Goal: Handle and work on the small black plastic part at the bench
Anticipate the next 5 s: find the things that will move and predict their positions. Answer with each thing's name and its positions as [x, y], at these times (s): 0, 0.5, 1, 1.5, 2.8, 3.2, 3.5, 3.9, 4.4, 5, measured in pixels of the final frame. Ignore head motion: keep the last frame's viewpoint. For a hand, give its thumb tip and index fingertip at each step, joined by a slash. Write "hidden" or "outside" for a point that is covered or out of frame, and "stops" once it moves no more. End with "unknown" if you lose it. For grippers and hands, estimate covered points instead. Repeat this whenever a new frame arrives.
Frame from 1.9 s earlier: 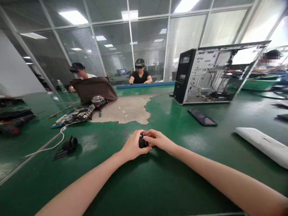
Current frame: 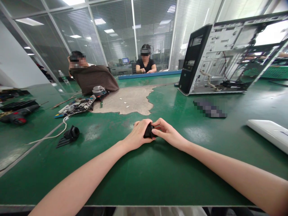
right hand: [154, 131]/[154, 128] [154, 133]/[154, 128] [153, 135]/[153, 127] [153, 132]/[152, 125] [153, 132]/[153, 126] [154, 135]/[154, 127] [153, 133]/[153, 126] [154, 132]/[154, 127] [153, 136]/[154, 128] [154, 137]/[154, 128]

